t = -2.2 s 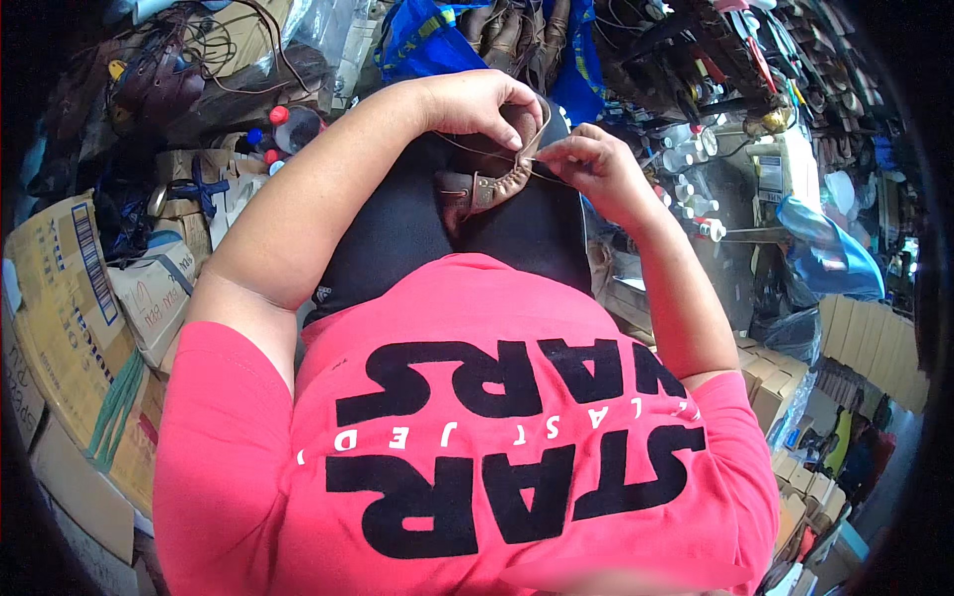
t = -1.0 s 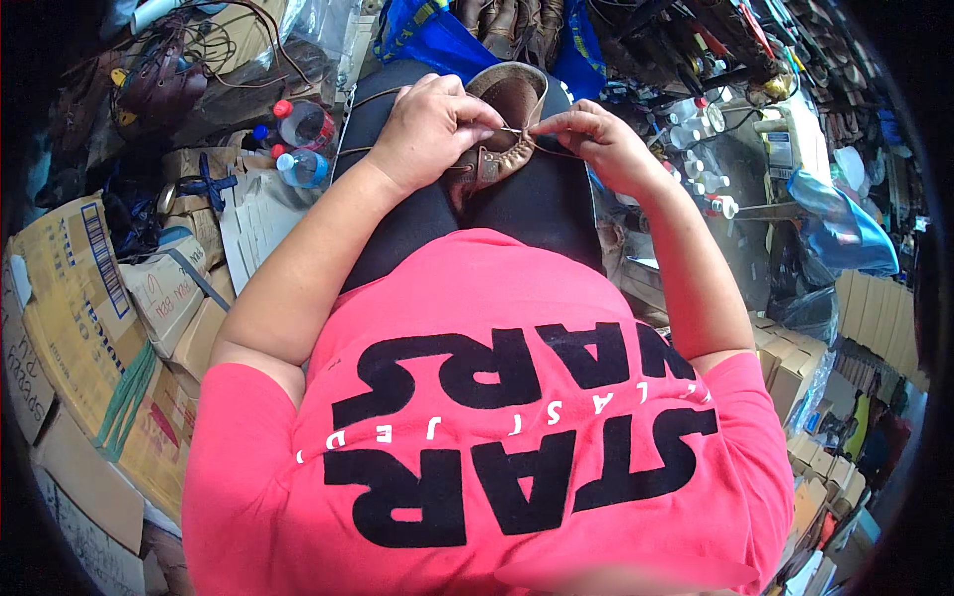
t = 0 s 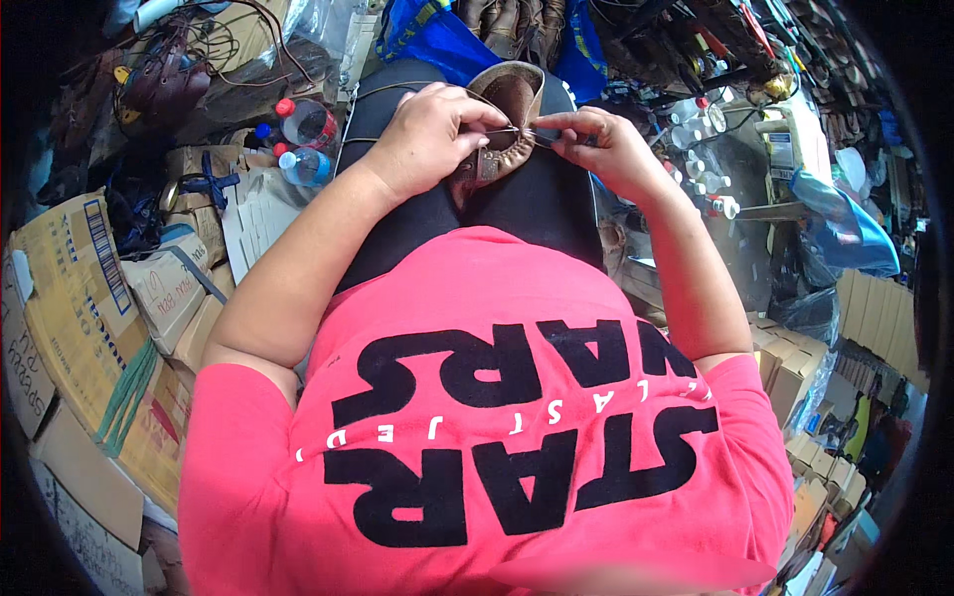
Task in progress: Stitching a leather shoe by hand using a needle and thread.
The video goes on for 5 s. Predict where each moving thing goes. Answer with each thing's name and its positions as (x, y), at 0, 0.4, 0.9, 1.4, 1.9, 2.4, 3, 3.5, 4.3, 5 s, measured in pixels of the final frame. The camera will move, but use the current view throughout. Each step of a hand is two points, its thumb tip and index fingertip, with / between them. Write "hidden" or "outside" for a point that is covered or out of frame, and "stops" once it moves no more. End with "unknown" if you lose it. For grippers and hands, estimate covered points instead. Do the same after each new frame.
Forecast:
tan stitching thread: (543, 143) (534, 133) (541, 131) (553, 109) (518, 124) (521, 129) (523, 130) (516, 127) (479, 134) (482, 131)
metal sewing needle: (507, 130) (532, 128) (541, 126) (576, 85) hidden hidden hidden hidden hidden hidden
left hand: (479, 135)/(497, 120) (499, 128)/(496, 118) (485, 125)/(484, 119) (505, 126)/(502, 121) (384, 125)/(387, 120) (363, 120)/(358, 112) (440, 134)/(443, 111) (282, 98)/(270, 82) (517, 128)/(521, 121) (508, 128)/(517, 112)
right hand: (559, 146)/(537, 127) (539, 137)/(529, 120) (551, 129)/(556, 129) (584, 96)/(588, 85) (600, 124)/(600, 124) (603, 163)/(599, 145) (575, 156)/(582, 142) (657, 165)/(657, 151) (549, 139)/(544, 130) (542, 137)/(538, 135)

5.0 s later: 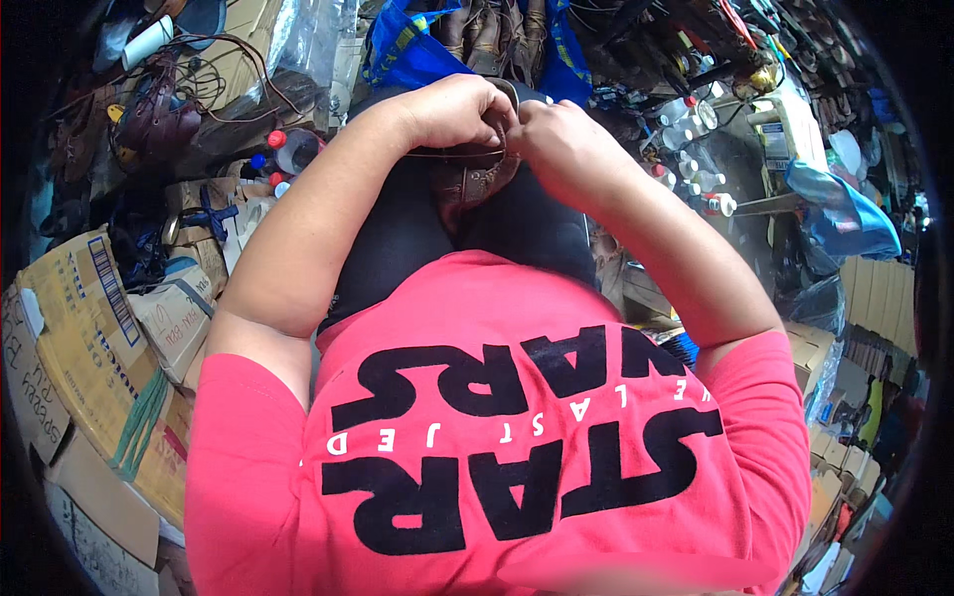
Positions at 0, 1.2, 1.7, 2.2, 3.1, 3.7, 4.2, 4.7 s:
brown leather shoe: (481, 171) (483, 149) (481, 141) (500, 145) (485, 168) (487, 168) (492, 164) (490, 158)
tan stitching thread: (465, 155) (497, 147) (517, 158) (517, 158) (532, 169) (532, 170) (532, 169) (491, 148)
left hand: (494, 147)/(502, 130) (381, 55)/(370, 96) (459, 179)/(445, 148) (481, 191)/(482, 160) (518, 141)/(518, 122) (497, 148)/(526, 139) (507, 147)/(525, 134) (476, 113)/(494, 95)
right hand: (528, 154)/(524, 152) (610, 103)/(609, 123) (566, 124)/(562, 70) (519, 115)/(539, 112) (566, 183)/(564, 178) (559, 175)/(544, 161) (551, 167)/(535, 155) (536, 168)/(526, 153)

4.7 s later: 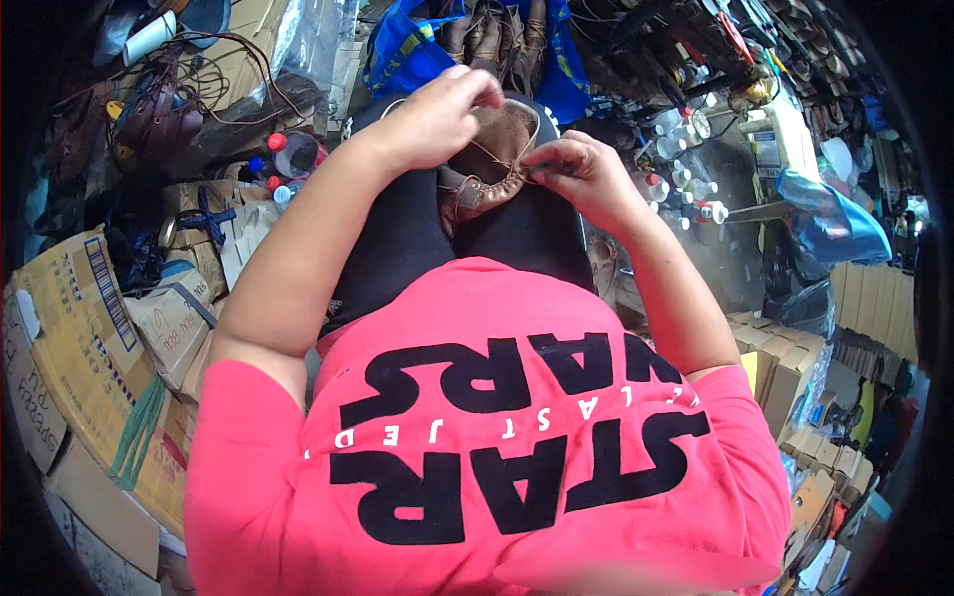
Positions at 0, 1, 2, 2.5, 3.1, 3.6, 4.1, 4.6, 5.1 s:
tan stitching thread: (496, 158) (521, 172) (534, 180) (532, 180) (523, 178) (545, 156) (484, 134) (427, 129) (503, 165)
left hand: (481, 122)/(499, 105) (473, 160)/(479, 155) (473, 160)/(488, 159) (486, 160)/(499, 153) (481, 162)/(478, 154) (490, 160)/(492, 156) (461, 167)/(465, 161) (551, 229)/(539, 233) (179, 122)/(170, 104)
right hand: (538, 178)/(529, 163) (547, 189)/(528, 170) (557, 175)/(526, 163) (547, 178)/(523, 163) (531, 163)/(536, 158) (581, 144)/(585, 140) (548, 168)/(541, 163) (528, 117)/(510, 124) (700, 225)/(707, 209)

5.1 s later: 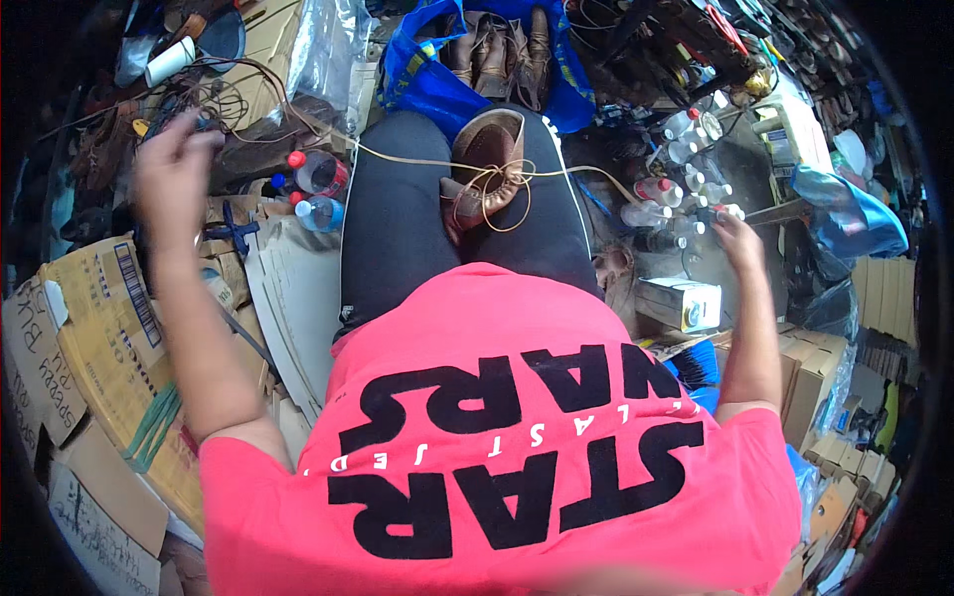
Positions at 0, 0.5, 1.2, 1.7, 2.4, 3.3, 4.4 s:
tan stitching thread: (501, 176) (498, 175) (529, 176) (490, 182) (502, 178) (481, 170) (541, 182)
metal sewing needle: hidden hidden (527, 170) hidden hidden hidden (569, 182)
left hand: (198, 146)/(189, 129) (290, 167)/(289, 182) (509, 175)/(499, 158) (498, 178)/(515, 171) (467, 182)/(468, 137) (369, 84)/(359, 124) (524, 156)/(508, 130)
right hand: (710, 225)/(715, 208) (620, 185)/(624, 179) (543, 168)/(536, 163) (542, 190)/(530, 183) (541, 155)/(532, 160) (629, 134)/(627, 176) (580, 210)/(601, 221)

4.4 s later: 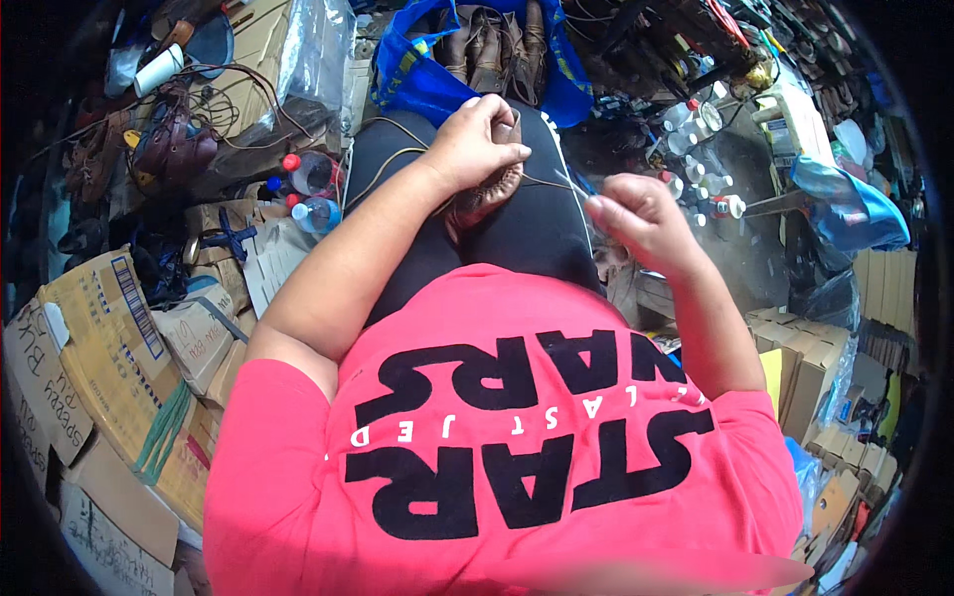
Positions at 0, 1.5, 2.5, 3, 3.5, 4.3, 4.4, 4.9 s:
tan stitching thread: (541, 182) (540, 187) (498, 166) (544, 185) (545, 185) (387, 157) (384, 159) (540, 168)
metal sewing needle: (569, 182) (528, 171) hidden hidden hidden hidden hidden hidden
metal sewing needle: hidden hidden (478, 164) (503, 168) (509, 169) (542, 165) (546, 165) (567, 163)
left hand: (525, 154)/(509, 127) (509, 169)/(527, 152) (462, 169)/(472, 162) (483, 166)/(491, 162) (486, 167)/(494, 162) (503, 174)/(499, 167) (493, 171)/(487, 166) (491, 166)/(492, 162)
right hand: (580, 210)/(603, 221) (544, 176)/(534, 172) (551, 198)/(529, 178) (561, 174)/(529, 168) (552, 174)/(527, 167) (525, 173)/(526, 165) (530, 171)/(531, 164) (579, 165)/(587, 165)

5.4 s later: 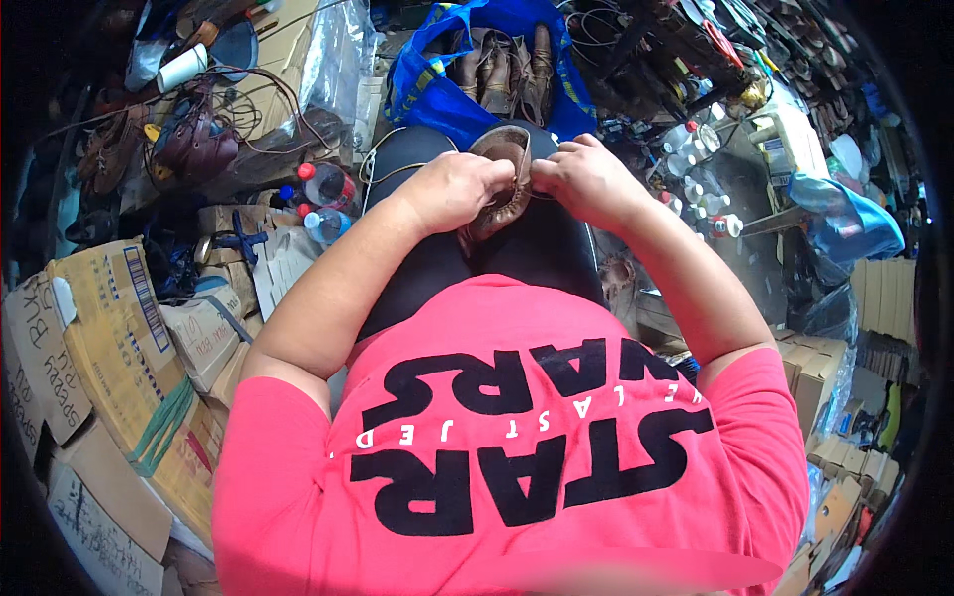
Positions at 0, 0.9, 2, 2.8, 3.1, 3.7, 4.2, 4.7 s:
tan stitching thread: (537, 195) (511, 181) (544, 182) (478, 194) (475, 194) (496, 182) (511, 183) (427, 173)
left hand: (492, 187)/(492, 181) (111, 148)/(106, 147) (512, 174)/(512, 135) (517, 183)/(529, 179) (512, 187)/(527, 183) (406, 189)/(401, 193) (391, 106)/(391, 144) (509, 223)/(502, 202)
right hand: (548, 189)/(548, 184) (744, 245)/(753, 231) (559, 171)/(554, 164) (549, 198)/(540, 189) (558, 202)/(543, 197) (551, 192)/(559, 178) (626, 146)/(624, 184) (526, 169)/(526, 144)

